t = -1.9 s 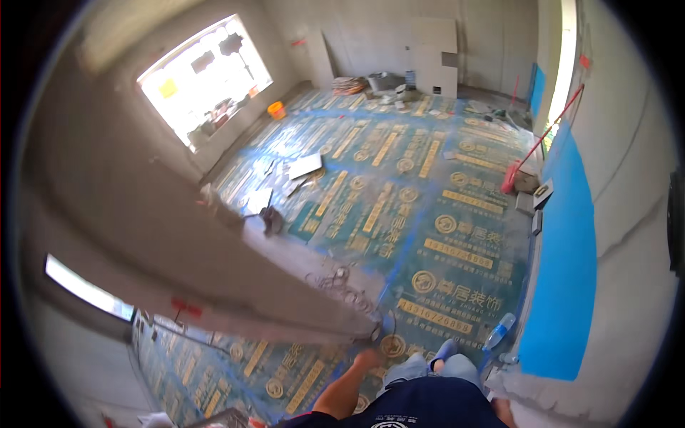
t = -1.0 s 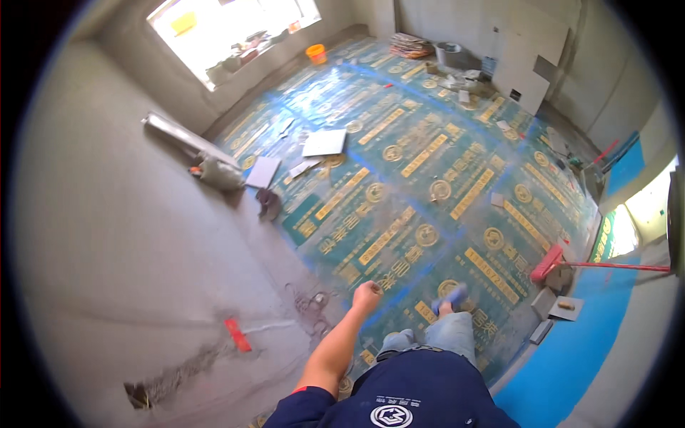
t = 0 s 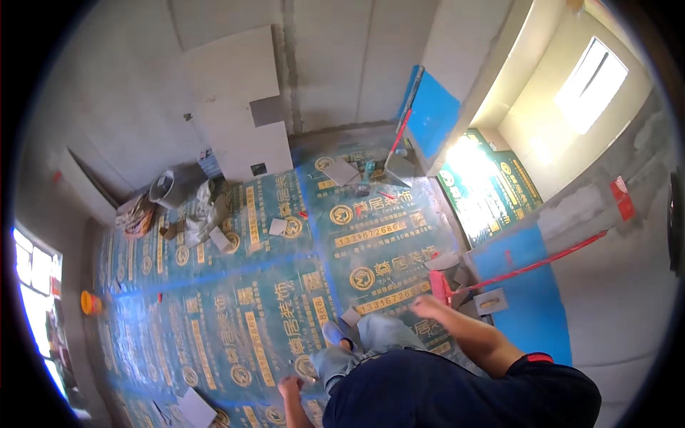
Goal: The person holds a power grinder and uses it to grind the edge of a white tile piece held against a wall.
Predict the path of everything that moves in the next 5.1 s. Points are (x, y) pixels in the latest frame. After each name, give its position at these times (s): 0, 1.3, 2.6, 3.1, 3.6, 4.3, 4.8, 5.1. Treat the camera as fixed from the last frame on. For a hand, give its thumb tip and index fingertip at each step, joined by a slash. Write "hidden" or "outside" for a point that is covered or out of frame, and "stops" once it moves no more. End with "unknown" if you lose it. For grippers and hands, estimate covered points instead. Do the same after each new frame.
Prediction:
teal cordless angle grinder: (369, 169) (369, 169) (235, 298) (181, 318) (159, 316) (141, 340) (119, 354) (109, 355)
flat grey cutting disc: hidden hidden (178, 287) (135, 311) hidden hidden hidden (81, 352)
left hand: (297, 375)/(297, 377) (349, 289)/(347, 298) (204, 276)/(196, 312) (149, 307)/(147, 333) (120, 313)/(126, 333) (112, 356)/(122, 372) (92, 355)/(97, 364) (84, 347)/(86, 354)
right hand: (411, 310)/(414, 312) (374, 196)/(378, 196) (246, 280)/(250, 286) (169, 307)/(181, 304) (138, 312)/(145, 308) (111, 373)/(121, 368) (93, 369)/(98, 368) (82, 356)/(82, 352)

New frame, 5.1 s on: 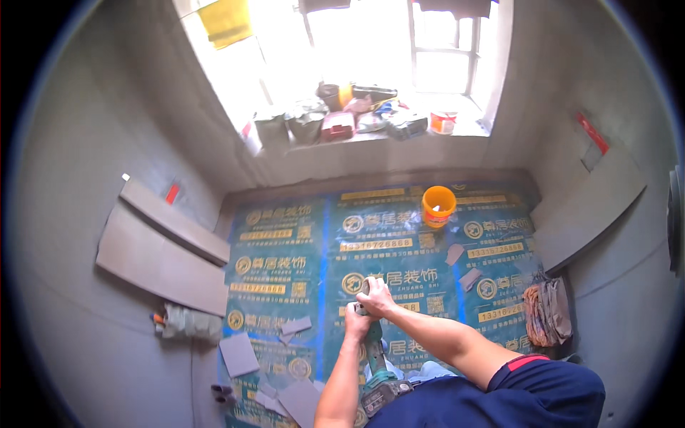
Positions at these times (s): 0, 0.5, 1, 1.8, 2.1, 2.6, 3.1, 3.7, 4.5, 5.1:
teal cordless angle grinder: (375, 351) (356, 284) (348, 250) (344, 227) (346, 206) (361, 184) (370, 170) (371, 171) (372, 173) (374, 176)
flat grey cutting disc: (365, 289) (364, 212) (359, 178) (336, 152) (326, 137) (327, 123) (334, 118) stops
left hand: (381, 314)/(365, 305) (368, 229)/(362, 222) (361, 189)/(362, 190) (336, 160)/(340, 164) (329, 146)/(332, 148) (334, 130)/(333, 136) (343, 123)/(341, 129) stops
right hand: (358, 296)/(366, 282) (363, 209)/(377, 211) (358, 177)/(365, 179) (335, 153)/(341, 153) (329, 138)/(327, 136) (331, 123)/(329, 121) (337, 117)/(334, 117) stops

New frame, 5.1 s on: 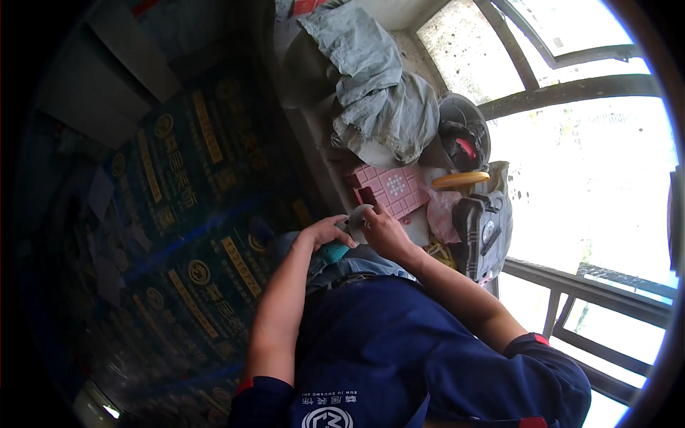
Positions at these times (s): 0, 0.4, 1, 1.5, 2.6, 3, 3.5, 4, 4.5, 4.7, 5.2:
teal cordless angle grinder: (333, 250) (330, 250) (319, 255) (305, 263) (318, 263) (317, 265) (316, 268) (318, 265) (319, 266) (319, 267) (313, 278)
flat grey cutting disc: (361, 223) (361, 222) (378, 203) (404, 187) stops
metal grinding cup wheel: hidden hidden hidden hidden (369, 227) (382, 208) (393, 196) (393, 196) (393, 196) (393, 196) (387, 200)
left hand: (352, 246)/(354, 223) (347, 245)/(352, 221) (341, 245)/(346, 224) (325, 256)/(328, 236) (338, 255)/(341, 233) (336, 256)/(339, 236) (339, 259)/(338, 237) (341, 254)/(339, 234) (342, 256)/(341, 236) (340, 257)/(341, 238) (333, 269)/(331, 247)
right hand: (366, 229)/(365, 216) (389, 216)/(387, 214) (387, 212)/(389, 219) (416, 233)/(404, 240) (385, 229)/(377, 240) (396, 214)/(393, 220) (352, 235)/(362, 233) (361, 232)/(360, 226) (356, 240)/(358, 228) (354, 242)/(360, 229) (383, 204)/(404, 209)

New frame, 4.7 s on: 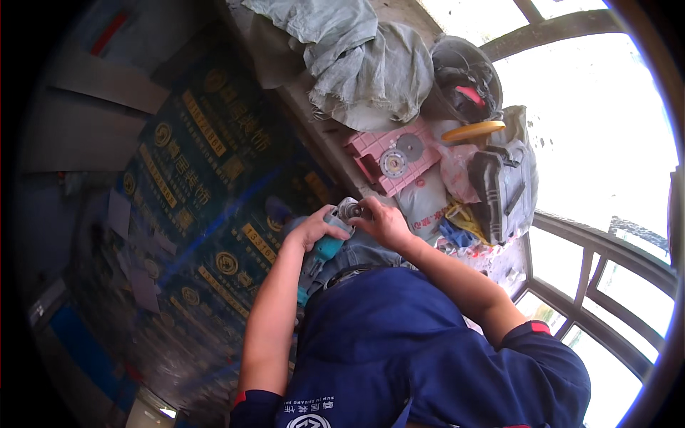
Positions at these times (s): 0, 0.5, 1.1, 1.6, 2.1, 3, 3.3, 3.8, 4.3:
teal cordless angle grinder: (325, 249) (320, 262) (319, 266) (323, 270) (320, 271) (219, 331) (209, 346) (177, 363) (168, 378)
metal grinding cup wheel: (393, 163) (394, 163) (394, 163) (395, 167) (320, 232) (182, 314) (173, 335) (151, 368) (148, 384)
left hand: (345, 238)/(345, 214) (339, 251)/(337, 226) (336, 257)/(334, 230) (337, 256)/(335, 237) (327, 254)/(330, 242) (203, 321)/(208, 310) (191, 335)/(193, 326) (164, 359)/(165, 351) (157, 376)/(158, 368)
right hand: (355, 221)/(361, 205) (390, 168)/(415, 170) (383, 165)/(411, 161) (392, 164)/(411, 163) (332, 220)/(340, 229) (169, 300)/(166, 292) (161, 338)/(158, 336) (150, 368)/(150, 368) (144, 385)/(144, 386)

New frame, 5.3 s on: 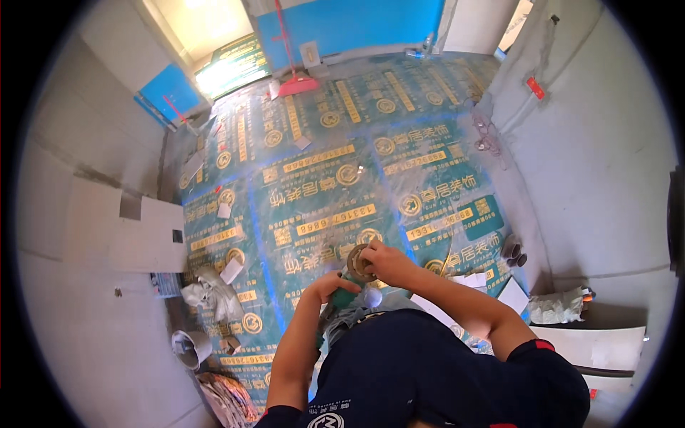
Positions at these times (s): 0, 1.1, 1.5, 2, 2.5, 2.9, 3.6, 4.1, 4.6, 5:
teal cordless angle grinder: (341, 299) (392, 88) (415, 59) (428, 29) (455, 22) (481, 20) (510, 26) (530, 33) (552, 34) (564, 43)
metal grinding cup wheel: (363, 262) (420, 77) (434, 53) (447, 28) (472, 22) (492, 24) (521, 34) (540, 40) (561, 38) (570, 43)
left hand: (356, 290)/(360, 282) (406, 88)/(408, 94) (427, 58)/(429, 63) (439, 31)/(440, 35) (464, 24)/(465, 27) (485, 25)/(487, 30) (514, 31)/(515, 38) (534, 38)/(535, 44) (557, 38)/(559, 42) (568, 45)/(569, 47)
right hand: (368, 270)/(366, 260) (426, 70)/(433, 70) (436, 49)/(440, 48) (448, 22)/(454, 27) (472, 17)/(477, 21) (491, 18)/(495, 23) (520, 27)/(522, 33) (539, 35)/(541, 40) (561, 36)/(563, 37) (570, 41)/(572, 43)

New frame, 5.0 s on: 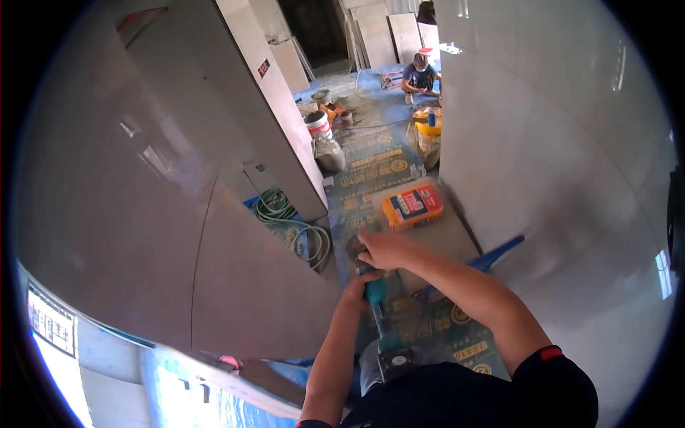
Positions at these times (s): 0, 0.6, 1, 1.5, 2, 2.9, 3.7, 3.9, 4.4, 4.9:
teal cordless angle grinder: (379, 308) (341, 202) (330, 154) (341, 117) (348, 91) (360, 60) (338, 55) (328, 56) (299, 49) (277, 57)
metal grinding cup wheel: (359, 248) (332, 168) (326, 129) (337, 100) (347, 77) (357, 53) (330, 51) (319, 54) (288, 48) (268, 57)
left hand: (379, 272)/(376, 261) (342, 182)/(338, 182) (333, 141)/(332, 140) (343, 106)/(341, 106) (351, 82)/(351, 83) (360, 54)/(359, 55) (335, 51)/(333, 54) (324, 54)/(322, 56) (293, 47)/(292, 48) (284, 84)/(284, 84)
right hand: (360, 253)/(366, 237) (331, 164)/(338, 161) (329, 125)/(334, 125) (335, 96)/(342, 99) (348, 77)/(351, 79) (357, 52)/(360, 52) (330, 50)/(331, 50) (320, 51)/(322, 52) (299, 48)/(297, 52) (277, 58)/(278, 59)

